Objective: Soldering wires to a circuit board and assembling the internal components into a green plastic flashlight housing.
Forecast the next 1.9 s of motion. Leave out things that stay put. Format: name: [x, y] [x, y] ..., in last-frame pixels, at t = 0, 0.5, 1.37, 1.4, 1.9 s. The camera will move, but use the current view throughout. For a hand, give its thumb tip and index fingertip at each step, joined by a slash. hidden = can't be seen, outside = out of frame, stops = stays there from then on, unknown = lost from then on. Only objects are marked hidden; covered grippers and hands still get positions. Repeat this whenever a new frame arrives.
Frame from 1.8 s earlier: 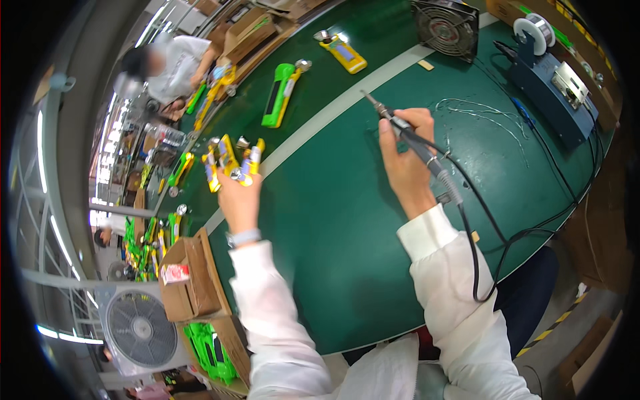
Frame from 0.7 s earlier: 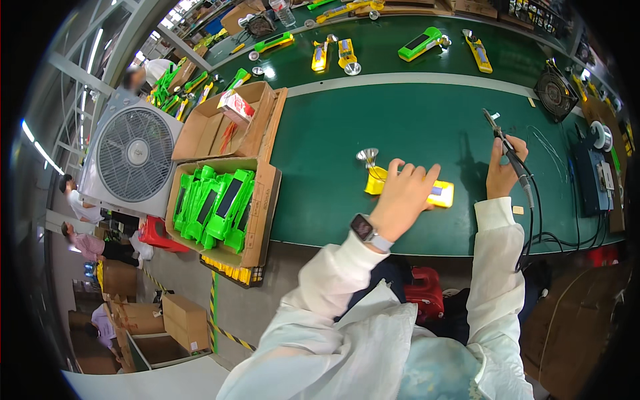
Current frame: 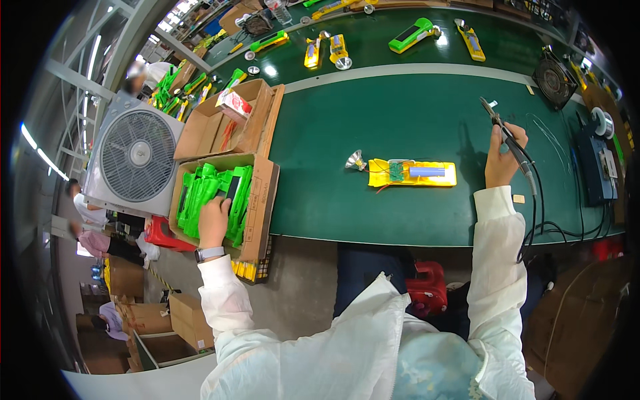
green flashlight housing with black panel: [234, 194] [241, 184] [416, 206] [416, 206] [410, 208]
left hand: [227, 200]/[223, 201] [243, 209]/[233, 208] [411, 231]/[414, 201] [415, 235]/[418, 205] [423, 225]/[431, 202]

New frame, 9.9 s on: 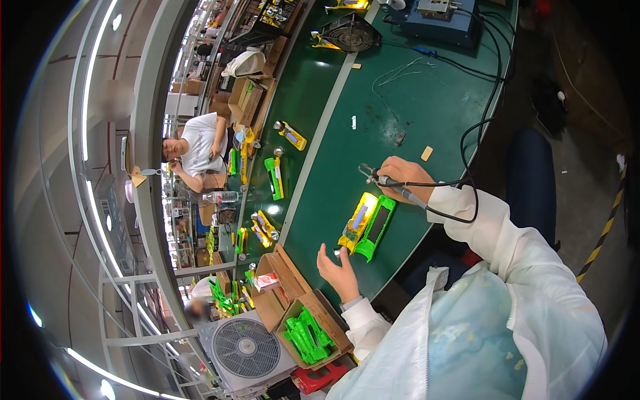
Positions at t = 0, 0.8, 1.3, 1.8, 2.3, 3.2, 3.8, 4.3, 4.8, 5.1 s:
soldering iron: [388, 182] [399, 176] [404, 170] [412, 161] [415, 150] [429, 93] stops
left hand: [341, 249]/[323, 245] [373, 230]/[368, 227] [356, 212]/[353, 208] [379, 216]/[376, 216] [372, 225]/[368, 222] stops
right hand: [381, 188]/[380, 175] [385, 179]/[386, 168] [389, 172]/[389, 163] [397, 164]/[400, 153] [403, 153]/[407, 140] [406, 99]/[417, 90] [409, 100]/[422, 93] [411, 98]/[424, 93] stops

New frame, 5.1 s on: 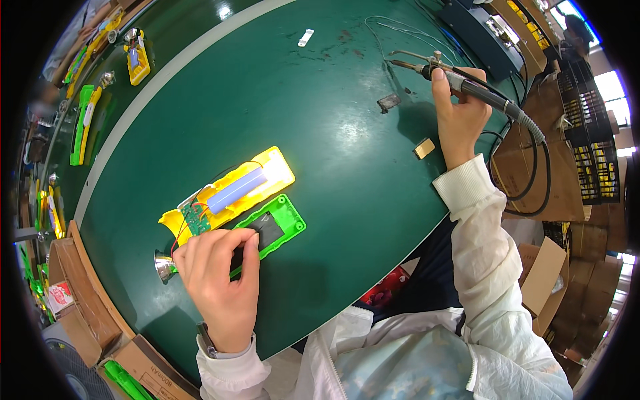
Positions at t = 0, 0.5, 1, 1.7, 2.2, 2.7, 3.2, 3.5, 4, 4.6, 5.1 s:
soldering iron: [460, 83] [462, 85] [468, 81] [374, 214] [347, 218] [325, 231] [322, 237] stops
left hand: [250, 243]/[242, 241] [249, 245]/[242, 243] [250, 239]/[243, 238] [255, 233]/[250, 232] [245, 230]/[240, 228] [244, 230]/[240, 228] [240, 234]/[237, 231] [241, 233]/[237, 230] [244, 232]/[238, 230] [248, 228]/[242, 227] [243, 233]/[239, 230]
right hand: [429, 68]/[445, 75] [431, 68]/[445, 74] [446, 71]/[459, 69] [376, 235]/[404, 187] [347, 231]/[368, 189] [328, 242]/[338, 193] [319, 252]/[340, 207] [320, 255]/[340, 213] [327, 254]/[340, 209] [324, 265]/[339, 216] [318, 259]/[342, 213]

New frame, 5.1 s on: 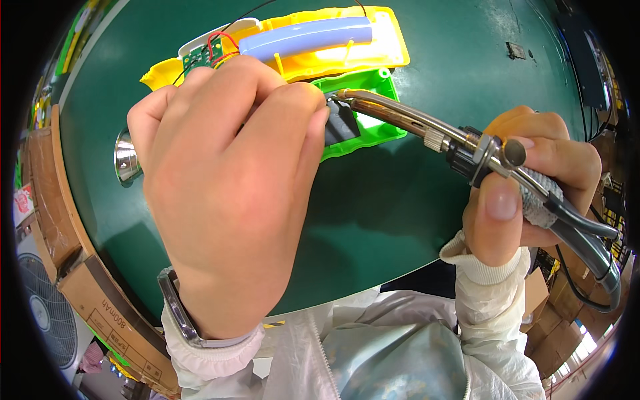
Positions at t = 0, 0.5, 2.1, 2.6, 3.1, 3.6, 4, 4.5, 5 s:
soldering iron: [478, 158] [491, 160] [544, 160] [551, 147] [549, 148] [549, 147] [549, 144] [545, 108] [541, 93]
yellow flashlight housing with battery and circuit board: [278, 47] [278, 47] [219, 60] [238, 52] [217, 60] [217, 60] [252, 74] [283, 103] [283, 103]
green flashlight housing with black panel: [290, 127] [290, 127] [335, 58] [360, 62] [354, 65] stops
left hand: [298, 114]/[299, 104] [296, 115]/[298, 105] [343, 153]/[304, 141] [330, 166]/[354, 142] [331, 172]/[341, 155] [285, 140]/[280, 87] [235, 73]/[214, 31] [269, 90]/[242, 2] unknown
right hand: [468, 194]/[522, 136] [489, 197]/[532, 144] [542, 151]/[546, 142] [543, 128]/[552, 127] [544, 131]/[550, 127] [543, 130]/[551, 127] [541, 125]/[551, 124] [529, 89]/[546, 91] [523, 65]/[540, 67]

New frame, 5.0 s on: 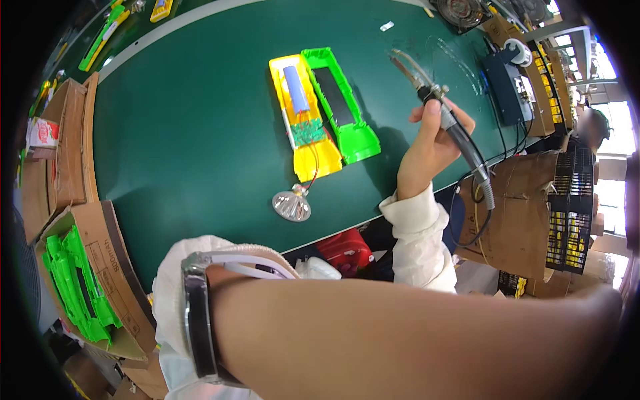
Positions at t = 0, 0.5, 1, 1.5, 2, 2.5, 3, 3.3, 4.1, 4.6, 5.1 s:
soldering iron: [443, 114] [443, 112] [442, 114] [443, 115] [442, 112] [439, 120] [438, 120] [441, 119] [443, 117] [449, 117] [463, 131]
yellow flashlight housing with battery and circuit board: [304, 116] [304, 116] [304, 116] [304, 116] [304, 116] [299, 121] [294, 124] [288, 136] [291, 142] [304, 140] [314, 147]
green flashlight housing with black panel: [339, 103] [339, 103] [339, 103] [339, 103] [339, 103] [339, 103] [333, 109] [327, 119] [333, 125] [339, 116] [346, 121]
left hand: [485, 360]/[516, 367] [482, 378]/[507, 384] [480, 366]/[503, 373] [480, 373]/[499, 377] [482, 362]/[499, 361] [319, 96]/[328, 90] [308, 107]/[308, 100] [301, 115]/[298, 108] [325, 154]/[326, 149] [342, 148]/[341, 142] [342, 124]/[341, 118]
right hand: [429, 100]/[444, 100] [432, 100]/[447, 101] [430, 100]/[444, 100] [428, 100]/[441, 99] [429, 98]/[445, 99] [421, 100]/[436, 101] [422, 100]/[438, 101] [425, 98]/[440, 99] [430, 96]/[442, 97] [433, 98]/[447, 99] [451, 116]/[467, 119]

